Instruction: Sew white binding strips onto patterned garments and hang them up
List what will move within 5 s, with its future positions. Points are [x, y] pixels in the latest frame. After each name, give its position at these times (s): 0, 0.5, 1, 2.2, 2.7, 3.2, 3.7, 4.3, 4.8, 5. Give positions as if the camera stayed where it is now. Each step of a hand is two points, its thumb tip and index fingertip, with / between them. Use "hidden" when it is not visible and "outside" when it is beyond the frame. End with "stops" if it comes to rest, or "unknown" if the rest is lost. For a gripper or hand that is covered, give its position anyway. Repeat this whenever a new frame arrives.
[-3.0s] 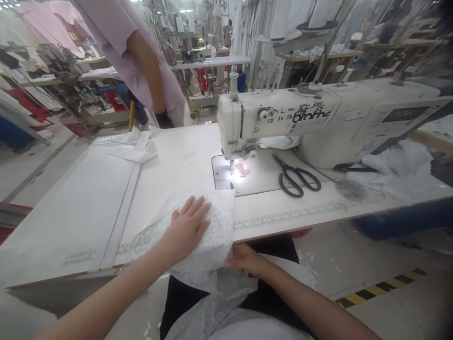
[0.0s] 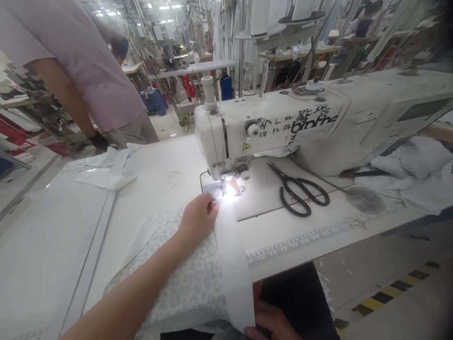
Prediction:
pale leopard-print garment piece: [190, 274] [191, 271] [193, 274] [179, 265] [180, 240] [180, 238] [177, 243] [169, 231] [180, 249] [174, 219]
white binding strip: [234, 264] [233, 261] [236, 259] [232, 247] [238, 247] [239, 249] [239, 259] [230, 237] [232, 252] [234, 241]
left hand: [217, 205]/[214, 211] [216, 204]/[217, 201] [229, 220]/[228, 203] [227, 207]/[224, 191] [229, 241]/[225, 217] [226, 237]/[224, 213] [230, 255]/[235, 234] [227, 235]/[228, 212] [219, 197]/[218, 184] [228, 250]/[233, 218]

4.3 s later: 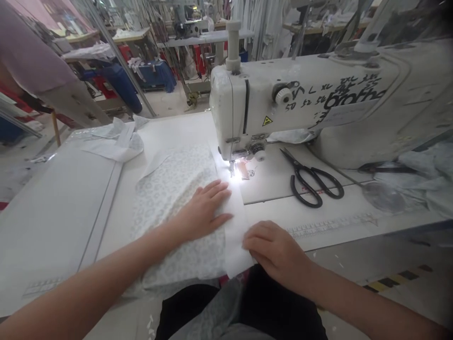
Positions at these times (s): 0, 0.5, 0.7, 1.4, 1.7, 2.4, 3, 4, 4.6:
pale leopard-print garment piece: [173, 203] [184, 222] [179, 192] [190, 215] [189, 210] [187, 211] [186, 205] [178, 179] [179, 163]
white binding strip: [234, 217] [235, 231] [237, 221] [245, 226] [243, 224] [242, 222] [241, 218] [226, 180] [219, 163]
left hand: [230, 215]/[233, 193] [225, 178]/[225, 165] [230, 229]/[238, 199] [254, 306]/[265, 300] [254, 309]/[266, 303] [258, 308]/[268, 302] [251, 277]/[259, 276] [233, 221]/[237, 204] [225, 189]/[229, 176]
right hand: [250, 242]/[244, 254] [246, 209]/[235, 211] [265, 278]/[249, 269] [271, 311]/[270, 315] [271, 311]/[270, 320] [274, 310]/[276, 325] [277, 313]/[269, 317] [247, 219]/[244, 230] [234, 181]/[236, 190]

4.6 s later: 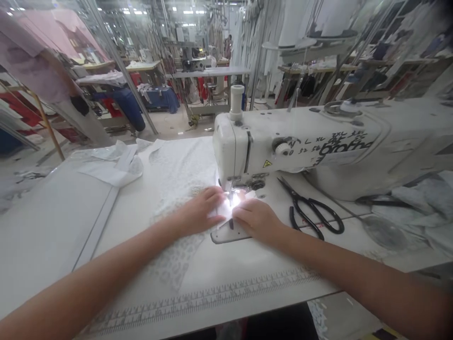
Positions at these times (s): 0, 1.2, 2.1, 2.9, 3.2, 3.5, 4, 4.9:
pale leopard-print garment piece: [180, 194] [182, 184] [179, 194] [103, 237] [50, 269] [90, 235] [131, 199] [138, 198]
white binding strip: [221, 194] [214, 180] [213, 170] [89, 271] [85, 326] [98, 270] [136, 229] [142, 225]
left hand: [226, 221]/[230, 207] [225, 213]/[233, 205] [224, 200]/[225, 202] [218, 248]/[224, 231] unknown
right hand: [236, 214]/[237, 223] [239, 217]/[237, 214] [243, 216]/[238, 205] [163, 276]/[170, 230] outside/[164, 278] [232, 252]/[225, 227] [239, 231]/[233, 213] [238, 233]/[235, 213]

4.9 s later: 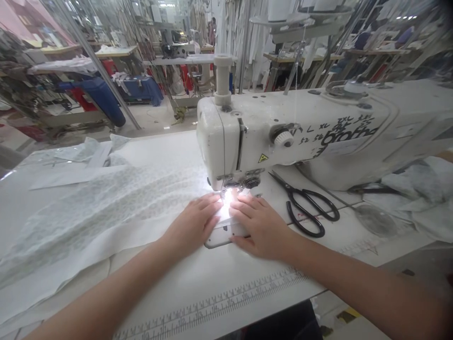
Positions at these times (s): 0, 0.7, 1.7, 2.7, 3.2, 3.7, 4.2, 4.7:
pale leopard-print garment piece: [110, 208] [103, 217] hidden outside outside [14, 335] [45, 311] hidden
white binding strip: [117, 240] [104, 249] hidden hidden outside outside outside hidden
black scissors: [306, 205] [306, 205] [309, 205] outside outside outside [375, 248] [375, 248]
left hand: [218, 217]/[226, 207] [216, 224]/[227, 217] unknown
right hand: [233, 236]/[228, 213] [236, 244]/[228, 221] [314, 215]/[317, 213] outside outside/[289, 323] outside/[306, 334] [293, 256]/[287, 236] outside

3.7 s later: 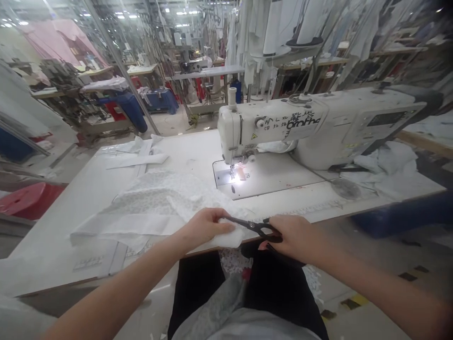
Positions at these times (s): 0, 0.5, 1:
pale leopard-print garment piece: [149, 201] [153, 200] [162, 201]
white binding strip: [131, 225] [137, 222] [143, 227]
black scissors: [258, 228] [304, 173] [304, 173]
left hand: [234, 226]/[232, 224] [212, 221]/[220, 209] [234, 230]/[239, 223]
right hand: [261, 241]/[279, 235] [274, 196]/[272, 188] [244, 232]/[249, 231]

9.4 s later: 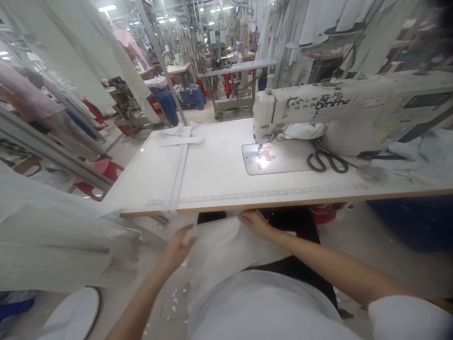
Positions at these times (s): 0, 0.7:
pale leopard-print garment piece: [223, 250] [177, 181]
right hand: [237, 219]/[241, 228] [216, 124]/[218, 132]

